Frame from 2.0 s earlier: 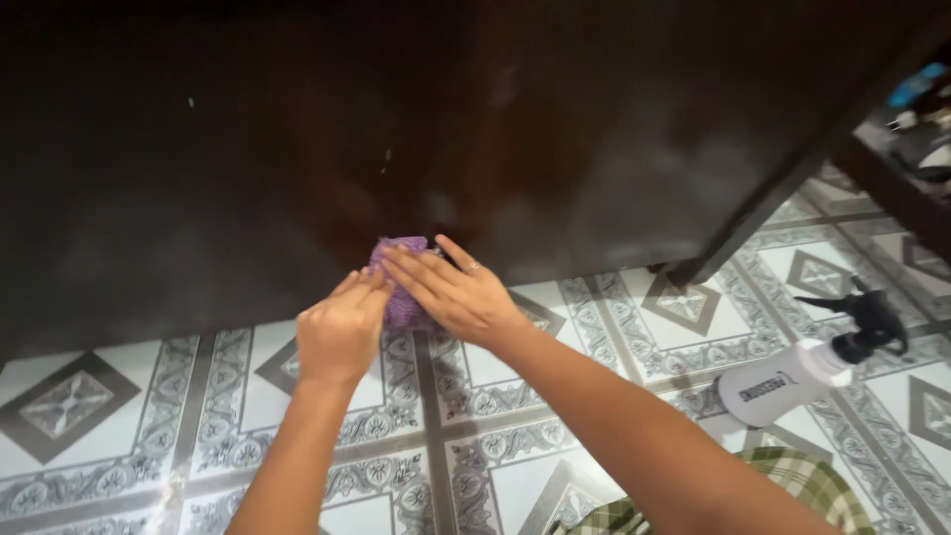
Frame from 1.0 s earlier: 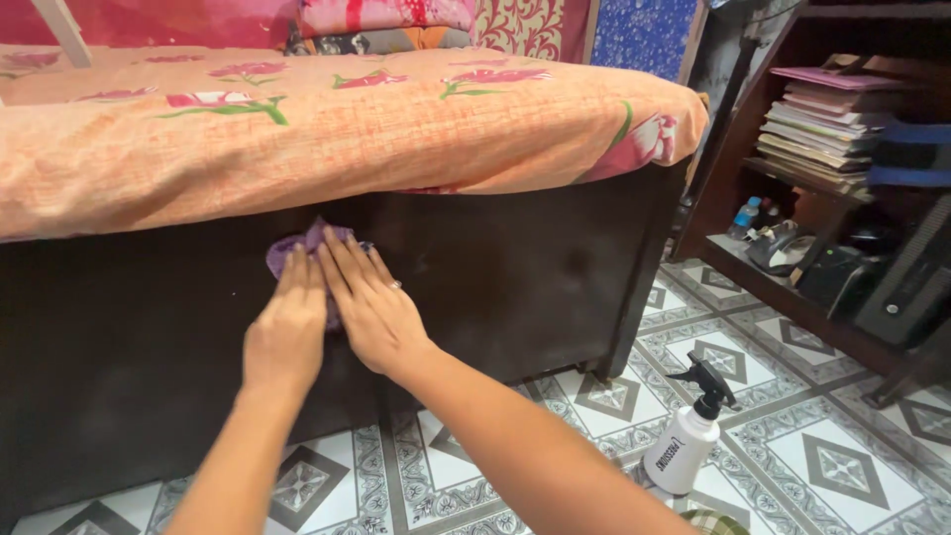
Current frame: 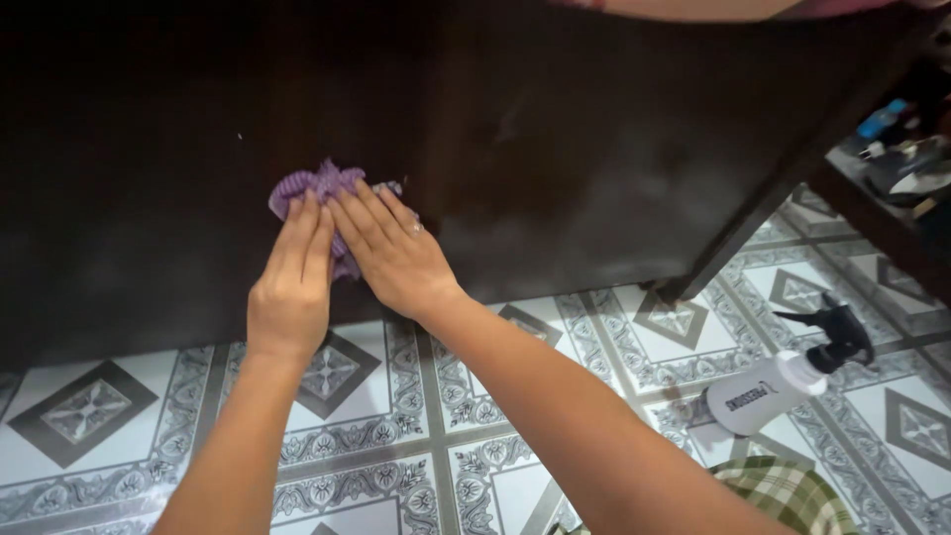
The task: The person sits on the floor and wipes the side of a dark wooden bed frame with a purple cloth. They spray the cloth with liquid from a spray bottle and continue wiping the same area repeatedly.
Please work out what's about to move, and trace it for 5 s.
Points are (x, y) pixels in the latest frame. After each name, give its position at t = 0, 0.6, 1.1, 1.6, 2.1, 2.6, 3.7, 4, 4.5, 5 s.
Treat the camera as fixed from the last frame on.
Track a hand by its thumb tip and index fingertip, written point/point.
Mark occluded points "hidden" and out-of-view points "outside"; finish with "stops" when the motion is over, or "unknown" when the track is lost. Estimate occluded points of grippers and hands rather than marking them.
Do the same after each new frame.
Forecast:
purple patterned cloth: (330, 210) (332, 311) (349, 291) (446, 145) (480, 71) (450, 252) (481, 232) (533, 67) (515, 77) (480, 241)
left hand: (322, 253)/(320, 205) (330, 339)/(332, 327) (352, 327)/(353, 291) (460, 200)/(445, 133) (474, 115)/(481, 51) (437, 274)/(438, 245) (470, 258)/(475, 234) (520, 130)/(544, 50) (510, 140)/(521, 77) (469, 274)/(471, 237)
right hand: (362, 247)/(337, 199) (354, 348)/(340, 319) (397, 324)/(369, 292) (493, 186)/(462, 125) (517, 114)/(502, 42) (469, 277)/(458, 236) (504, 249)/(489, 220) (545, 119)/(546, 57) (525, 146)/(533, 70) (469, 288)/(475, 238)

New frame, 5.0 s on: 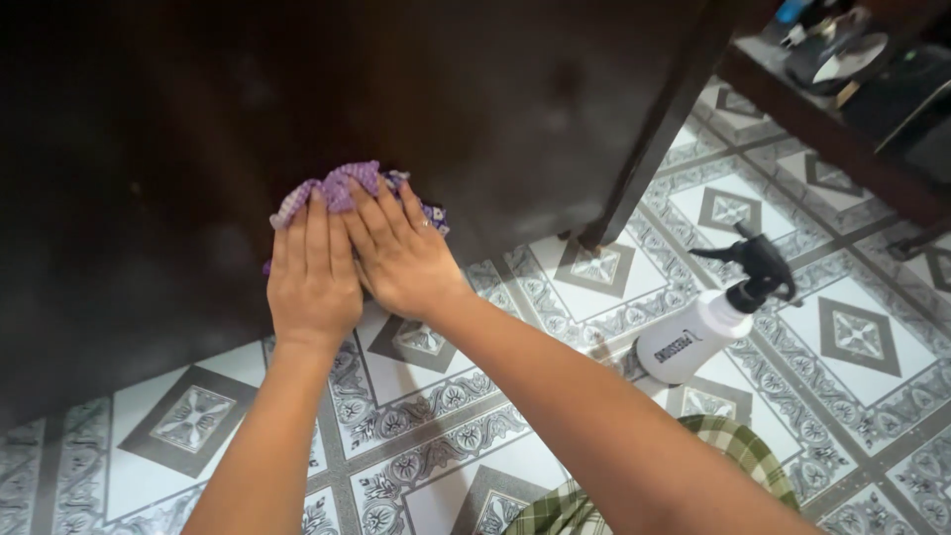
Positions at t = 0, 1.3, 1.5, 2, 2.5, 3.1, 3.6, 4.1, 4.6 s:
purple patterned cloth: (351, 205) (435, 19) (446, 3) (415, 129) (423, 266) (420, 187) outside (334, 179) (368, 270)
left hand: (344, 246)/(332, 203) (418, 48)/outside (421, 25)/outside (400, 178)/(407, 117) (415, 303)/(425, 269) (394, 241)/(410, 191) (254, 0)/outside (330, 242)/(322, 188) (361, 313)/(363, 286)
right hand: (354, 260)/(346, 202) (442, 55)/outside (458, 29)/outside (412, 187)/(429, 122) (418, 299)/(436, 257) (395, 258)/(424, 198) (257, 34)/outside (335, 253)/(342, 188) (365, 325)/(372, 281)

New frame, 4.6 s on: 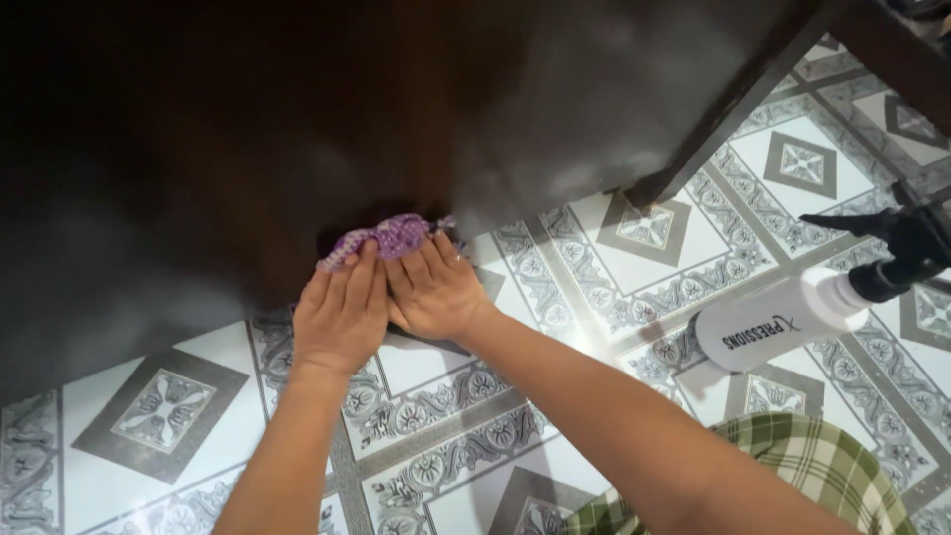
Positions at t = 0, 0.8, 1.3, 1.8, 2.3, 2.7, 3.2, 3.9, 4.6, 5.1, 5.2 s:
purple patterned cloth: (383, 244) outside (217, 108) (299, 277) (171, 133) outside outside (87, 338) (394, 426) (437, 441) (439, 459)
left hand: (377, 292)/(379, 262) outside (240, 197)/(191, 115) (294, 312)/(283, 289) (230, 219)/(160, 136) outside outside (65, 408)/(60, 363) (331, 411)/(321, 346) (415, 441)/(380, 389) (413, 450)/(383, 389)
right hand: (382, 304)/(388, 256) outside (246, 207)/(214, 113) (310, 334)/(297, 290) (230, 221)/(184, 134) outside (4, 285)/outside (147, 381)/(104, 352) (428, 421)/(402, 366) (458, 427)/(439, 386) (460, 439)/(436, 399)

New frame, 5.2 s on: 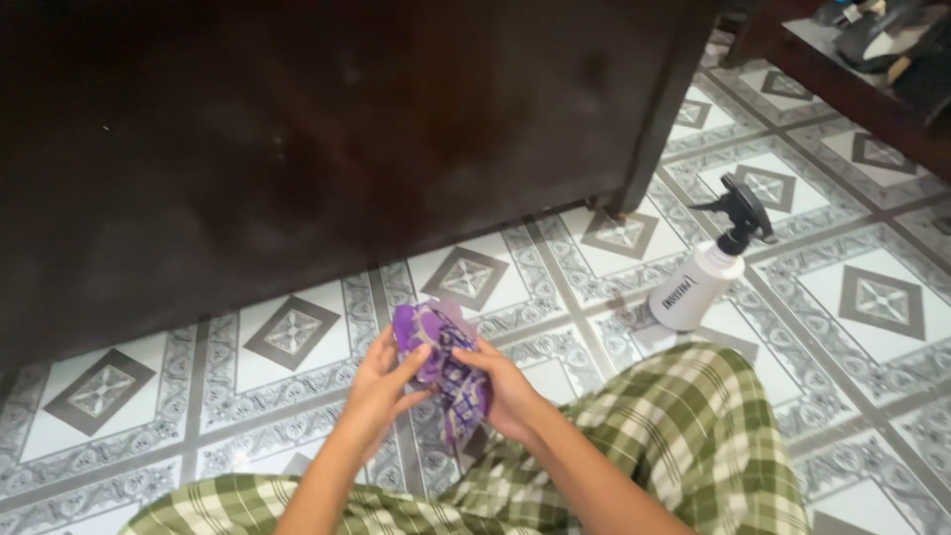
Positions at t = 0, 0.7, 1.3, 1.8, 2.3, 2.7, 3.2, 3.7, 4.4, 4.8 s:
purple patterned cloth: (443, 367) (488, 330) (526, 243) (527, 244) (504, 194) (542, 143) (491, 52) (629, 34) (510, 40) (493, 65)
left hand: (422, 346)/(410, 323) (480, 321)/(475, 304) (481, 215)/(477, 193) (500, 255)/(497, 246) (490, 216)/(484, 201) (493, 139)/(494, 108) outside outside outside outside
right hand: (456, 350)/(446, 331) (516, 305)/(495, 299) (576, 196)/(526, 198) (567, 206)/(539, 186) (536, 179)/(533, 158) (550, 136)/(575, 107) (472, 80)/(504, 24) (617, 39)/(629, 3) (527, 66)/(505, 30) (454, 104)/(465, 37)

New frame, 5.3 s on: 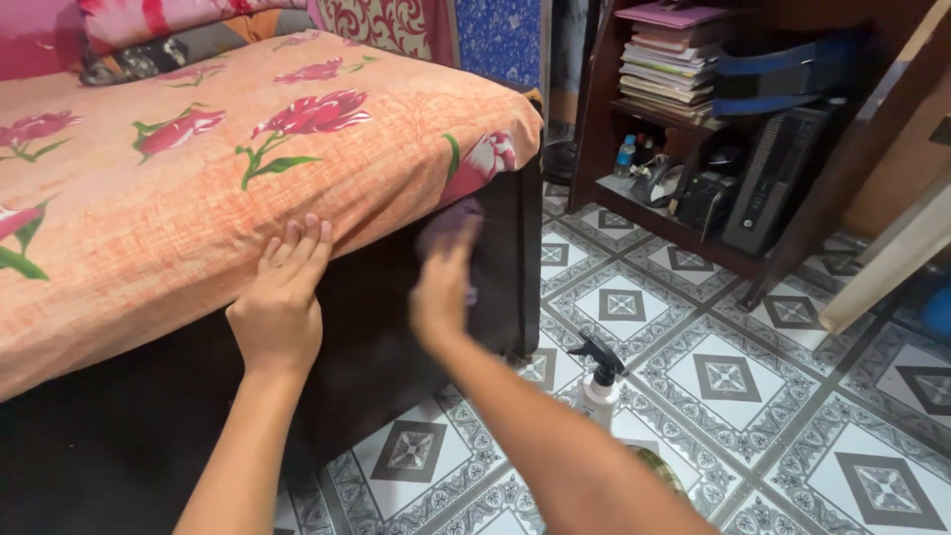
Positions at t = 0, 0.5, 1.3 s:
purple patterned cloth: (450, 241) (348, 300) (460, 246)
left hand: (295, 263)/(326, 219) (283, 270)/(318, 229) (246, 304)/(260, 254)
right hand: (439, 276)/(446, 224) (367, 309)/(350, 293) (445, 291)/(448, 251)

